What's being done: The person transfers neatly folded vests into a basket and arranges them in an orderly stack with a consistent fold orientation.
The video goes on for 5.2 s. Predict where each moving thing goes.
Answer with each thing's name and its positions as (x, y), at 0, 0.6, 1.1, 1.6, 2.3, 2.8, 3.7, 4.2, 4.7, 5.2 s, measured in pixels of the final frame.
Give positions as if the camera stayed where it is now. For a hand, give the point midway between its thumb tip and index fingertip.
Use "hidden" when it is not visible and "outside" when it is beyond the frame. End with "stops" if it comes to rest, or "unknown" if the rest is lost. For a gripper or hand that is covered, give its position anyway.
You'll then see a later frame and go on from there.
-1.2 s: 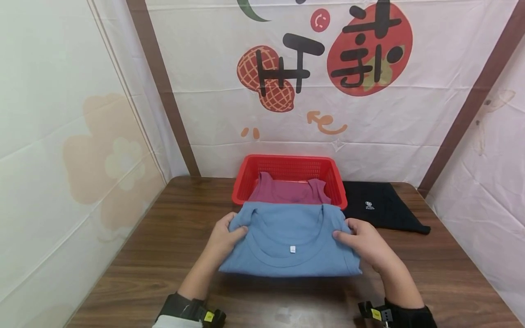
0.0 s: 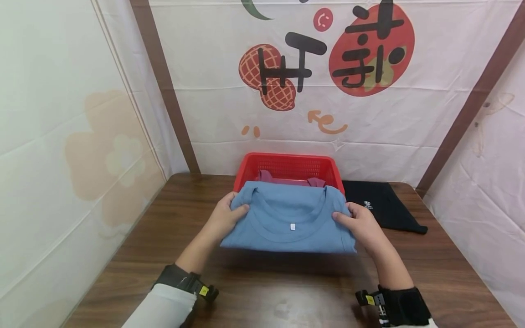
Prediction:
folded blue vest: (290, 217) (290, 200) (291, 190) (291, 184) (292, 176) (292, 171) (291, 178) (291, 180) stops
left hand: (237, 203) (238, 187) (240, 178) (241, 172) (245, 165) (245, 159) (247, 163) (248, 165) (249, 167) (250, 170)
right hand: (324, 211) (321, 195) (321, 186) (319, 180) (318, 173) (317, 165) (316, 173) (314, 175) (313, 177) (310, 179)

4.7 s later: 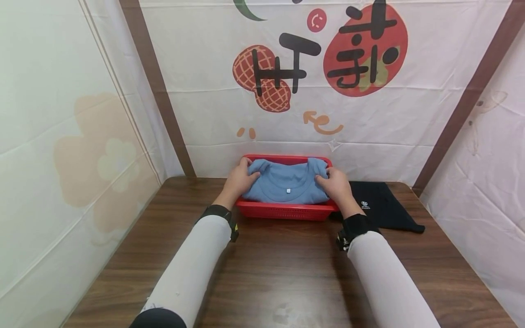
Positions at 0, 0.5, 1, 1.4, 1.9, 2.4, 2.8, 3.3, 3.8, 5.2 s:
right hand: (309, 178) (306, 180) (306, 181) stops

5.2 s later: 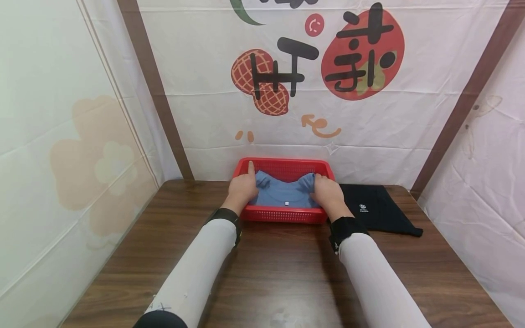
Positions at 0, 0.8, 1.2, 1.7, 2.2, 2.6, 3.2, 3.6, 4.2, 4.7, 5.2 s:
left hand: (243, 176) (241, 169) (243, 168) (244, 167) (241, 166) (238, 161) (269, 175) (308, 210) (346, 246) (349, 229) (342, 225)
right hand: (303, 187) (302, 180) (303, 176) (303, 173) (308, 168) (314, 162) (333, 169) (357, 180) (373, 198) (379, 221) (379, 224)

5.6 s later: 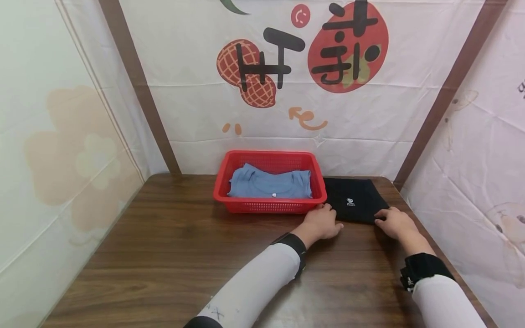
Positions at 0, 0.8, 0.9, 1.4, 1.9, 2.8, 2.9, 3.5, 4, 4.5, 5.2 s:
folded black vest with white logo: (355, 200) (356, 213) (356, 215) (357, 225) (357, 232) (353, 241) (353, 242) (352, 247) (346, 251) (338, 252) (327, 254)
left hand: (326, 221) (321, 231) (321, 233) (321, 242) (322, 251) (323, 262) (323, 262) (322, 266) (317, 269) (310, 273) (298, 275)
right hand: (365, 219) (373, 234) (373, 236) (375, 247) (377, 256) (379, 268) (378, 269) (377, 272) (372, 274) (365, 275) (353, 276)

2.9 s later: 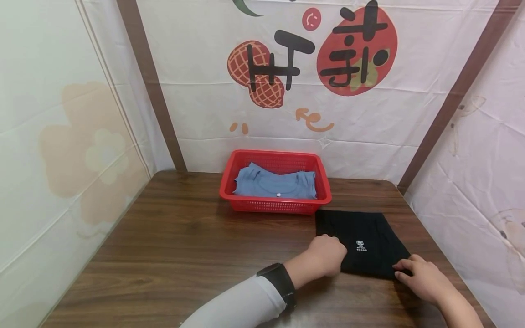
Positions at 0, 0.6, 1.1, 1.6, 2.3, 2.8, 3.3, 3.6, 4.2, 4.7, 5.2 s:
folded black vest with white logo: (362, 241) (359, 245) (355, 248) (347, 248) (336, 249) (327, 249) (317, 249) (311, 249) (299, 249) (289, 250) (280, 249)
left hand: (327, 262) (326, 265) (321, 269) (314, 272) (302, 274) (292, 274) (281, 274) (275, 275) (261, 275) (249, 275) (238, 274)
right hand: (382, 270) (380, 273) (375, 275) (369, 276) (356, 276) (347, 277) (336, 276) (330, 276) (317, 276) (307, 277) (295, 277)

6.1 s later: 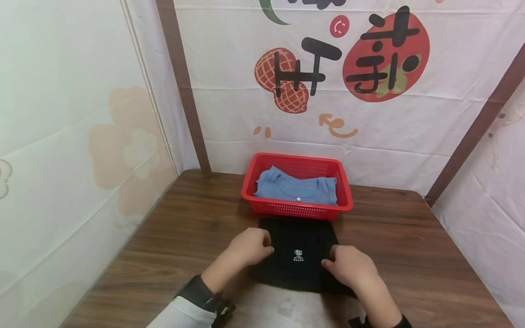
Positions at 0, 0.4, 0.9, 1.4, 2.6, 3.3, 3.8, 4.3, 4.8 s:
folded black vest with white logo: (299, 253) (299, 254) (299, 253) (299, 253) (298, 253) (299, 249) (300, 245) stops
left hand: (260, 249) (250, 245) (253, 247) (256, 252) (258, 237) (257, 233) (256, 233) (257, 230) (258, 228)
right hand: (316, 263) (327, 249) (322, 253) (320, 253) (315, 247) (316, 240) (317, 236) (319, 235) (322, 232)

